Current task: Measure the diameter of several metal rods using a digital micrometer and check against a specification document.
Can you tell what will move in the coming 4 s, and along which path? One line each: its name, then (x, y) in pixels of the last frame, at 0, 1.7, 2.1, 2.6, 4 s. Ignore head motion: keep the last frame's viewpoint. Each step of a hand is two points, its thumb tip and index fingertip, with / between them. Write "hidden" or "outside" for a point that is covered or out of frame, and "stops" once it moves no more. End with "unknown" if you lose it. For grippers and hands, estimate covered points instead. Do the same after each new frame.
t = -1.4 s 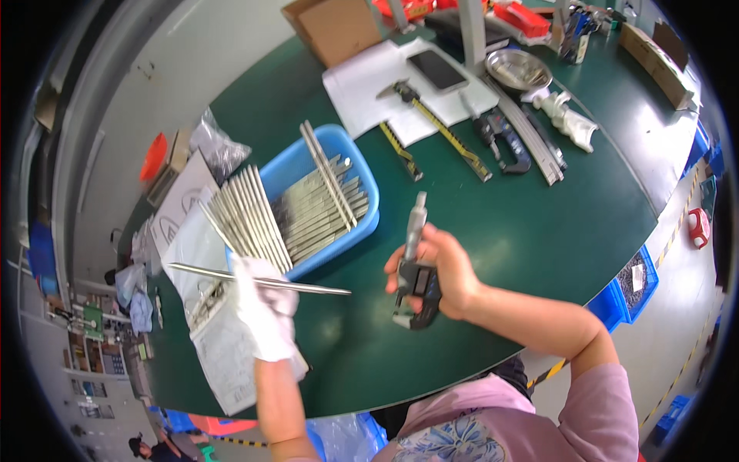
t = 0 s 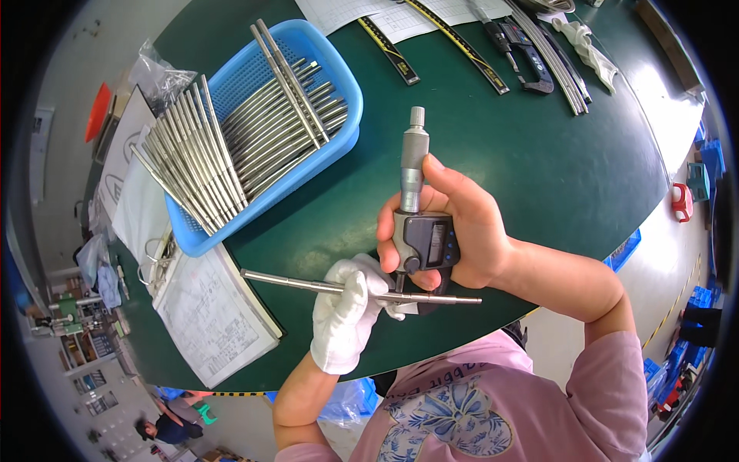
stepped steel rod: (361, 292) (377, 295) (381, 295) (385, 295) (395, 297)
left hand: (355, 278)/(379, 287) (328, 266)/(369, 289) (308, 260)/(353, 286) (313, 261)/(360, 289) (325, 269)/(372, 291)

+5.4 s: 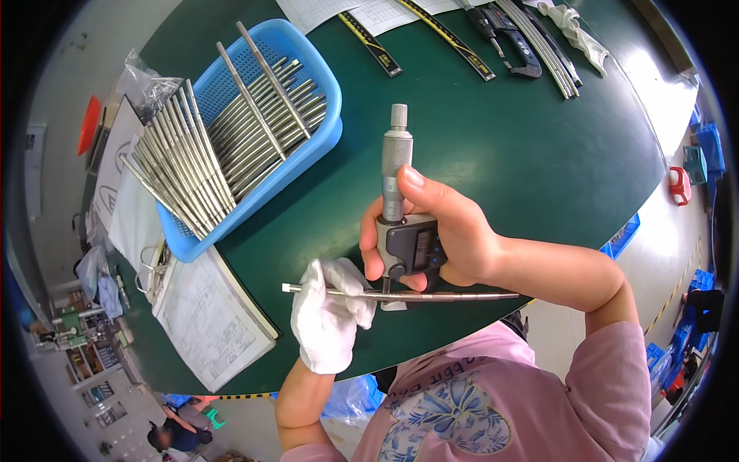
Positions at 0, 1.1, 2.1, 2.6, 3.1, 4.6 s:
gray digital micrometer: (405, 239) (404, 240) (406, 213) (400, 222) (399, 226) (410, 229)
stepped steel rod: (401, 296) (408, 297) (303, 300) (233, 79) (263, 91) (263, 91)
left hand: (302, 264)/(344, 289) (315, 270)/(359, 293) (164, 271)/(201, 301) (189, 3)/(205, 38) (212, 109)/(200, 124) (325, 271)/(355, 280)
right hand: (409, 159)/(371, 249) (417, 151)/(366, 242) (417, 139)/(372, 207) (408, 150)/(363, 218) (404, 155)/(360, 223) (419, 141)/(374, 227)

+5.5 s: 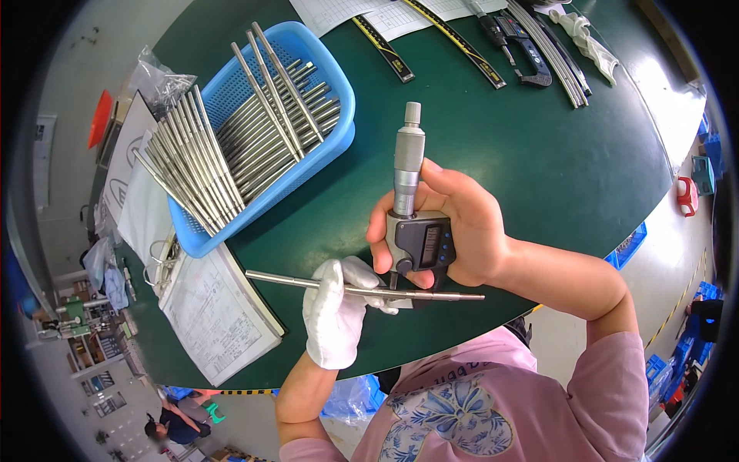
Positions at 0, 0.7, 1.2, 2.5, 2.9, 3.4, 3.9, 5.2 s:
stepped steel rod: (366, 291) (367, 293) (369, 292) (392, 298) (393, 297) (393, 296) (406, 298) (414, 302)
left hand: (322, 268)/(366, 285) (327, 271)/(370, 287) (296, 261)/(340, 285) (322, 269)/(367, 290) (325, 269)/(368, 291) (291, 263)/(336, 290) (306, 266)/(351, 292) (314, 270)/(362, 295)
right hand: (431, 150)/(378, 236) (427, 154)/(375, 238) (420, 158)/(376, 245) (423, 158)/(376, 245) (426, 156)/(375, 243) (421, 160)/(381, 248) (421, 162)/(385, 248) (431, 155)/(372, 245)

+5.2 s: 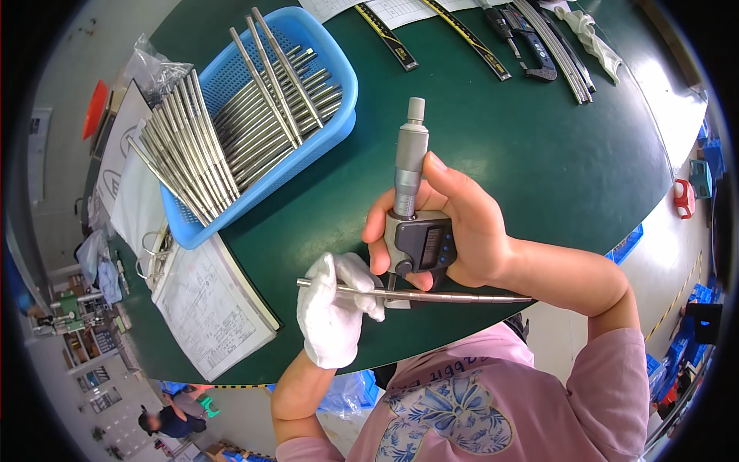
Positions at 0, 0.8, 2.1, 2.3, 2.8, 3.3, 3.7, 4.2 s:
gray digital micrometer: (418, 236) (414, 219) (409, 223) (413, 213) (425, 216) (424, 219) stops
stepped steel rod: (415, 296) (236, 255) (282, 72) stops
stepped steel rod: hidden hidden (178, 98) (193, 200) (349, 272) (357, 273) (361, 275) (365, 280)
left hand: (312, 262)/(361, 288) (86, 218)/(126, 245) (189, 106)/(195, 121) (157, 181)/(194, 197) (335, 253)/(359, 265) (341, 259)/(361, 265) (335, 257)/(360, 266) (340, 259)/(368, 269)
right hand: (437, 143)/(374, 236) (428, 144)/(370, 207) (424, 144)/(373, 211) (433, 134)/(376, 201) (446, 126)/(387, 206) (442, 129)/(387, 216) (433, 135)/(384, 220) (436, 136)/(382, 224)

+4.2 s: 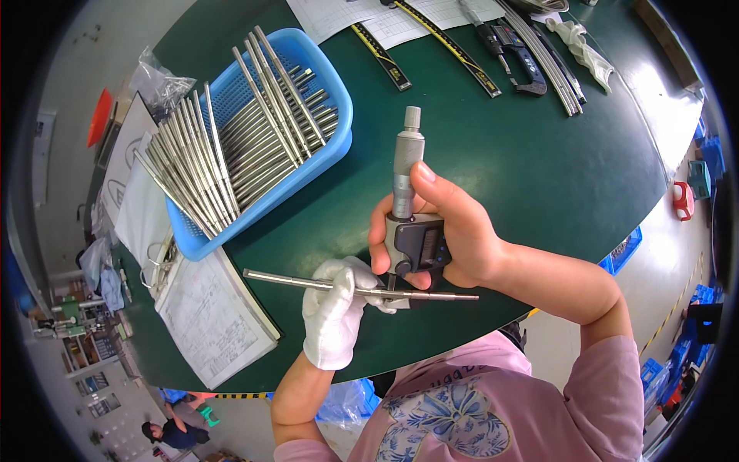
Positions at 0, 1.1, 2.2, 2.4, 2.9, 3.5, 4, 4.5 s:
stepped steel rod: (361, 291) (374, 294) (386, 300) (386, 301) (390, 299) (400, 301) (402, 303) (408, 304)
left hand: (338, 272)/(364, 281) (297, 263)/(346, 289) (310, 271)/(362, 297) (310, 271)/(362, 295) (308, 266)/(359, 292) (305, 266)/(354, 295) (306, 270)/(355, 297) (314, 270)/(362, 298)

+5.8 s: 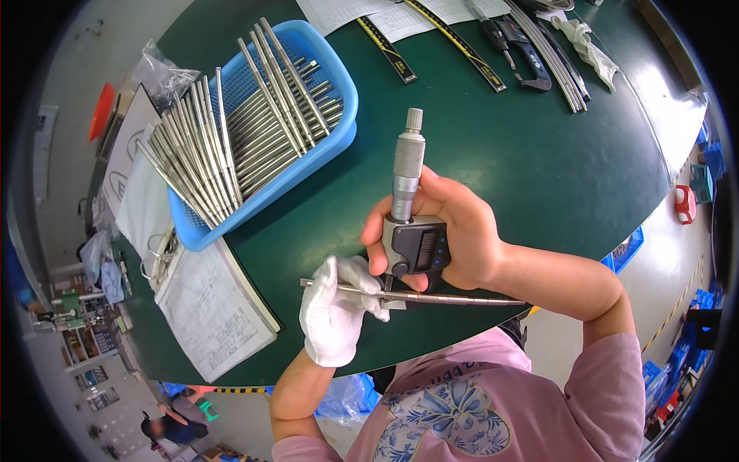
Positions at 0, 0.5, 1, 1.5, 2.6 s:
gray digital micrometer: (413, 240) (416, 241) (413, 239) (415, 210) (408, 223)
stepped steel rod: (413, 297) (413, 298) (414, 298) (282, 274) (276, 94)
left hand: (314, 260)/(364, 286) (314, 260)/(364, 289) (317, 263)/(363, 289) (117, 245)/(165, 276) (234, 138)/(225, 148)
right hand: (427, 161)/(375, 238) (430, 161)/(375, 241) (429, 157)/(375, 238) (432, 142)/(384, 202) (411, 170)/(372, 216)

